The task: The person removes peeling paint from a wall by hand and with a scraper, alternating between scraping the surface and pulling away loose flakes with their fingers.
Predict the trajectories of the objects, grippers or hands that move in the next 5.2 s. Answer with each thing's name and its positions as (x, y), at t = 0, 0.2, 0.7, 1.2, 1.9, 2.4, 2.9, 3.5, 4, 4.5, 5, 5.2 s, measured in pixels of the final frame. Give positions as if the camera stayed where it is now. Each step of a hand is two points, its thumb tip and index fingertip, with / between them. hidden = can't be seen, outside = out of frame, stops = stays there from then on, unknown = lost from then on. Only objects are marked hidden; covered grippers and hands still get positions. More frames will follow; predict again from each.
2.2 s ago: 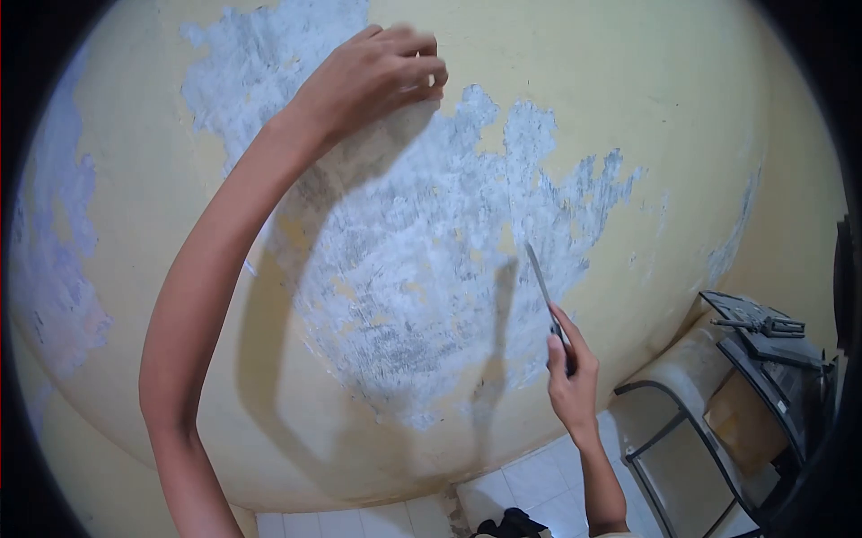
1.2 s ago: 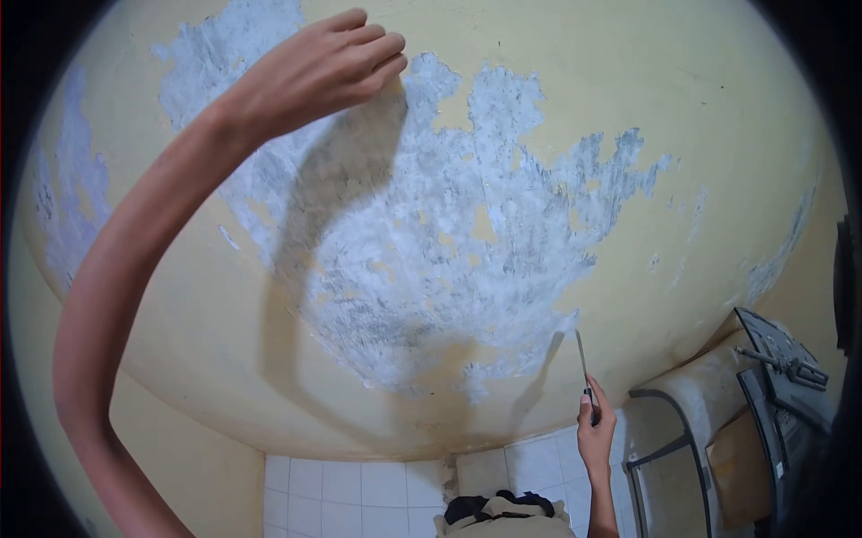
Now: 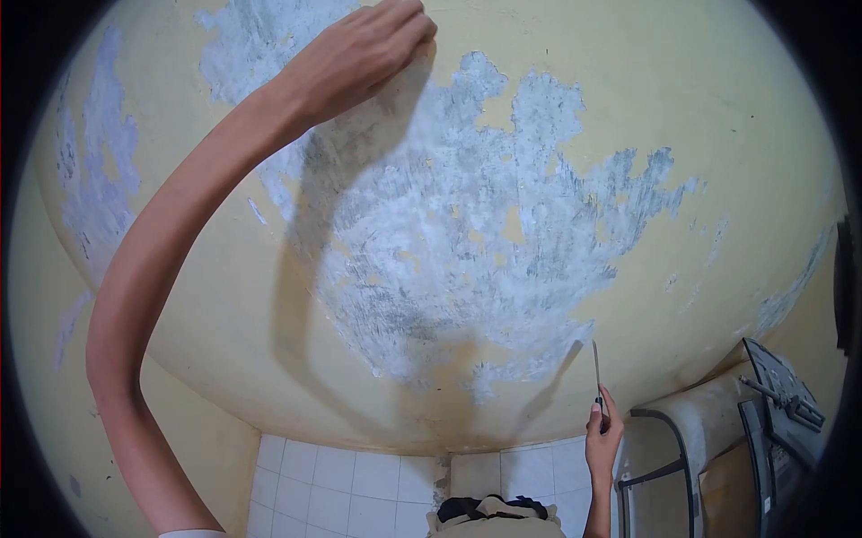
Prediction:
metal paint scraper with black handle: (598, 383) (599, 384) (569, 347) (440, 213) (387, 141) (346, 229) (281, 293) (288, 300) stops
left hand: (423, 41)/(415, 33) (392, 4)/(384, 0) (421, 61)/(420, 35) (372, 0)/outside (328, 45)/(324, 29) (326, 206)/(368, 227) (267, 286)/(294, 301) (278, 300)/(301, 303) (273, 303)/(297, 300) (280, 301)/(299, 303) (283, 298)/(302, 303) (287, 297)/(302, 304)
right hand: (596, 407)/(600, 387) (598, 408)/(600, 389) (572, 386)/(576, 354) (445, 272)/(452, 214) (376, 197)/(402, 147) (350, 287)/(364, 253) (425, 57)/(443, 44) (408, 63)/(428, 53) (436, 61)/(455, 63) (425, 63)/(464, 54) (432, 68)/(458, 56) (427, 62)/(450, 52)

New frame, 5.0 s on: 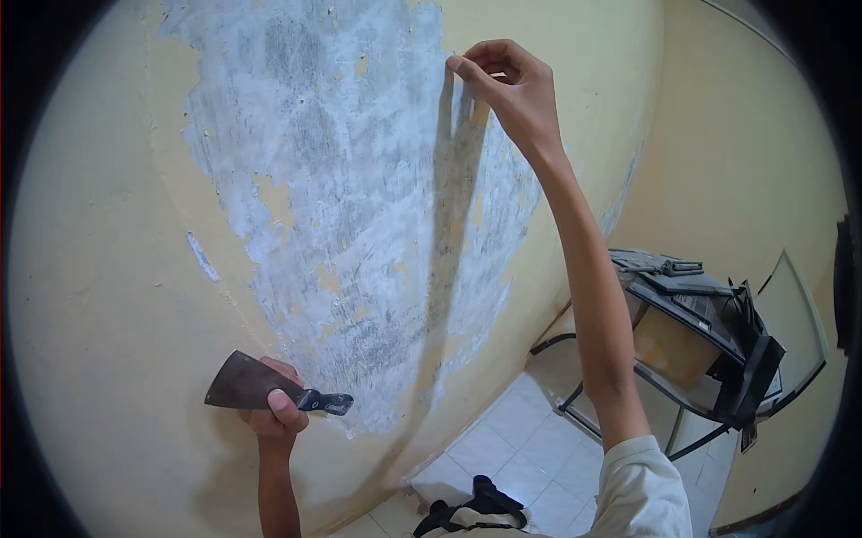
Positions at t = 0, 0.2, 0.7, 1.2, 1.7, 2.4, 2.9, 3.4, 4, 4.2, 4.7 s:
metal paint scraper with black handle: (280, 390) (279, 388) (281, 390) (279, 392) (289, 362) (479, 156) (493, 152) (501, 150) (493, 156) (498, 146) (497, 145)
left hand: (276, 388)/(286, 387) (277, 383)/(288, 388) (280, 385)/(288, 385) (279, 385)/(289, 391) (280, 355)/(299, 350) (474, 97)/(459, 154) (477, 91)/(464, 148) (479, 92)/(473, 150) (470, 96)/(468, 156) (480, 89)/(474, 151) (474, 88)/(470, 150)
right hand: (456, 66)/(467, 60) (458, 59)/(465, 55) (465, 60)/(467, 54) (446, 69)/(462, 70) (419, 243)/(425, 186) (492, 202)/(491, 145) (512, 194)/(500, 146) (524, 191)/(509, 143) (517, 199)/(502, 151) (519, 195)/(506, 146) (522, 191)/(507, 143)

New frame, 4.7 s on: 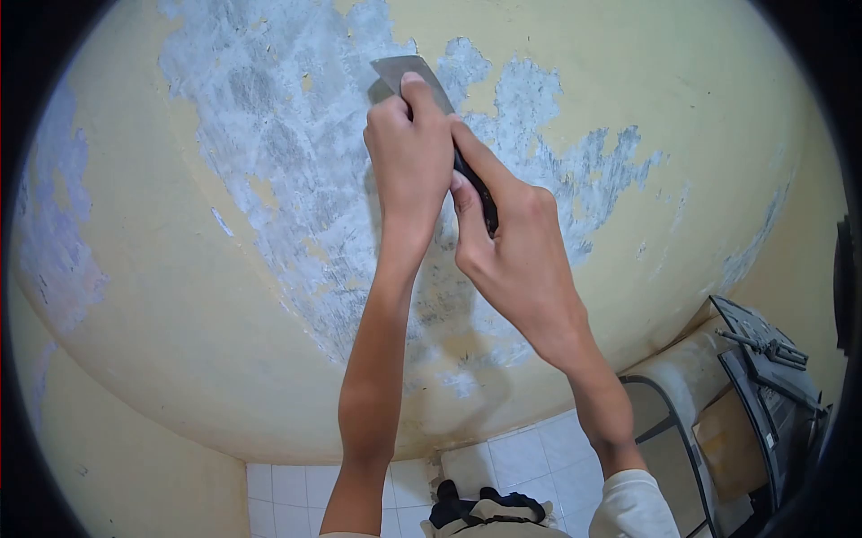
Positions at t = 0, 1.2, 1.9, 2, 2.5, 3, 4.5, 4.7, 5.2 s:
metal paint scraper with black handle: (448, 140) (464, 151) (464, 157) (466, 137) (472, 130) (464, 162) (336, 338) stops
left hand: (414, 78)/(432, 145) (423, 94)/(443, 155) (422, 99)/(451, 157) (422, 87)/(451, 147) (425, 79)/(456, 139) (422, 117)/(452, 173) (317, 337)/(332, 334) stops
right hand: (463, 198)/(463, 137) (488, 194)/(470, 133) (489, 198)/(470, 139) (490, 186)/(468, 126) (500, 183)/(478, 122) (481, 210)/(469, 151) (412, 51)/(428, 50) (417, 52)/(430, 50) (418, 45)/(426, 38)

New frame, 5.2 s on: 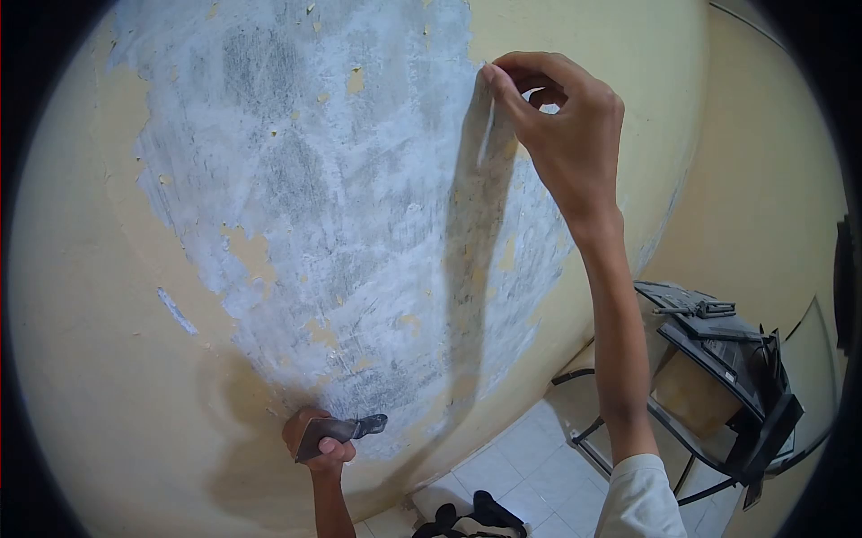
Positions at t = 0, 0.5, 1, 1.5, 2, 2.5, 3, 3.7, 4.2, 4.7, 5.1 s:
metal paint scraper with black handle: (342, 430) (342, 433) (342, 434) (343, 433) (340, 436) (342, 435) (341, 435) (343, 435) (342, 437) (388, 406) (519, 231)
left hand: (327, 437)/(325, 424) (326, 438)/(327, 427) (329, 437)/(331, 432) (329, 436)/(331, 430) (324, 438)/(330, 435) (326, 436)/(333, 433) (327, 437)/(331, 434) (327, 440)/(333, 434) (330, 438)/(330, 436) (349, 379)/(370, 374) (494, 152)/(505, 178)
right hand: (497, 72)/(498, 66) (491, 73)/(496, 74) (486, 74)/(494, 70) (492, 67)/(504, 62) (544, 75)/(543, 82) (497, 77)/(508, 88) (487, 86)/(492, 101) (500, 96)/(501, 81) (506, 118)/(516, 109) (461, 384)/(454, 323) (544, 266)/(501, 289)

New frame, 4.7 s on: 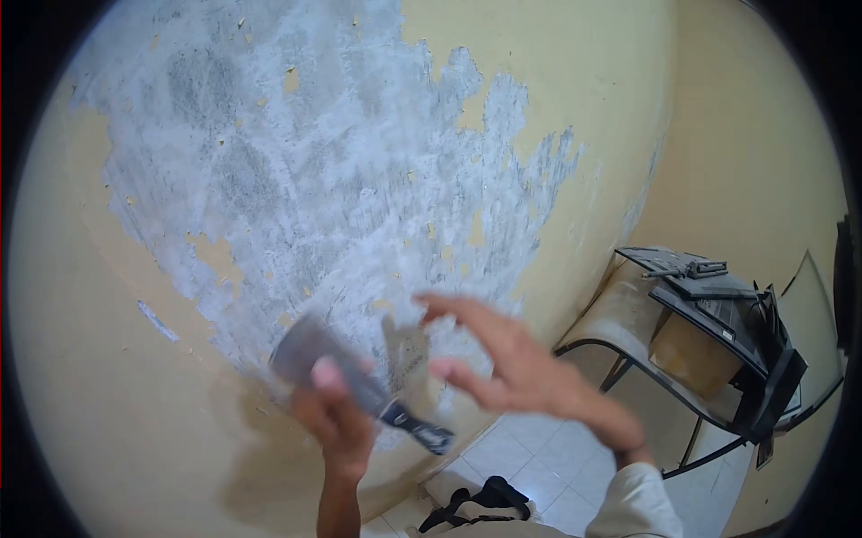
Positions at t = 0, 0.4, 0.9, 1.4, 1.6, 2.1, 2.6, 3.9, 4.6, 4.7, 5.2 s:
metal paint scraper with black handle: (368, 393) (475, 203) (515, 162) (513, 148) (509, 177) (502, 189) (499, 181) (410, 243) (500, 167) (504, 188) (511, 178)
left hand: (323, 368)/(349, 363) (440, 128)/(459, 152) (456, 89)/(480, 119) (449, 84)/(469, 108) (456, 103)/(465, 126) (448, 108)/(454, 130) (437, 98)/(455, 126) (365, 172)/(394, 185) (455, 82)/(461, 114) (464, 104)/(467, 131) (462, 99)/(471, 130)
right hand: (435, 363)/(422, 302) (503, 234)/(464, 263) (554, 172)/(529, 225) (561, 160)/(552, 211) (548, 192)/(539, 239) (540, 205)/(530, 251) (540, 199)/(529, 245) (448, 68)/(476, 81) (523, 171)/(511, 214) (526, 189)/(516, 229) (533, 185)/(524, 224)

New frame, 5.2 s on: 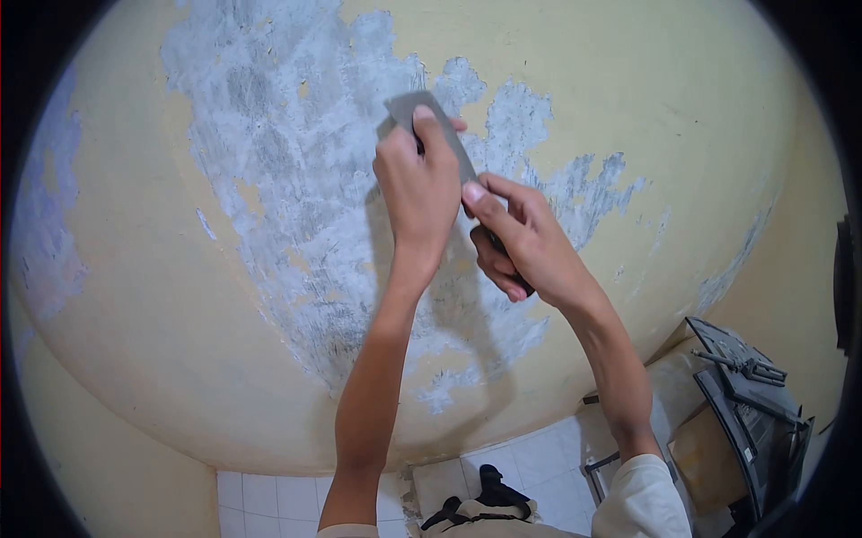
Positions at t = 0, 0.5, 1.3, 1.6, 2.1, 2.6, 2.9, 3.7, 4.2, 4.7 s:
metal paint scraper with black handle: (466, 180) (460, 150) (457, 136) (460, 140) (455, 135) (458, 170) (453, 183) (469, 185) (475, 170) (477, 168)
left hand: (424, 106)/(456, 133) (418, 76)/(452, 108) (415, 64)/(448, 93) (412, 71)/(447, 101) (414, 59)/(447, 87) (420, 91)/(451, 116) (417, 111)/(449, 136) (428, 113)/(460, 137) (434, 101)/(460, 124) (429, 100)/(462, 124)
right hand: (466, 187)/(468, 225) (462, 155)/(460, 201) (458, 135)/(451, 179) (465, 134)/(463, 183) (457, 134)/(462, 186) (459, 167)/(462, 213) (453, 180)/(456, 227) (474, 177)/(476, 222) (488, 168)/(482, 211) (487, 170)/(490, 211)

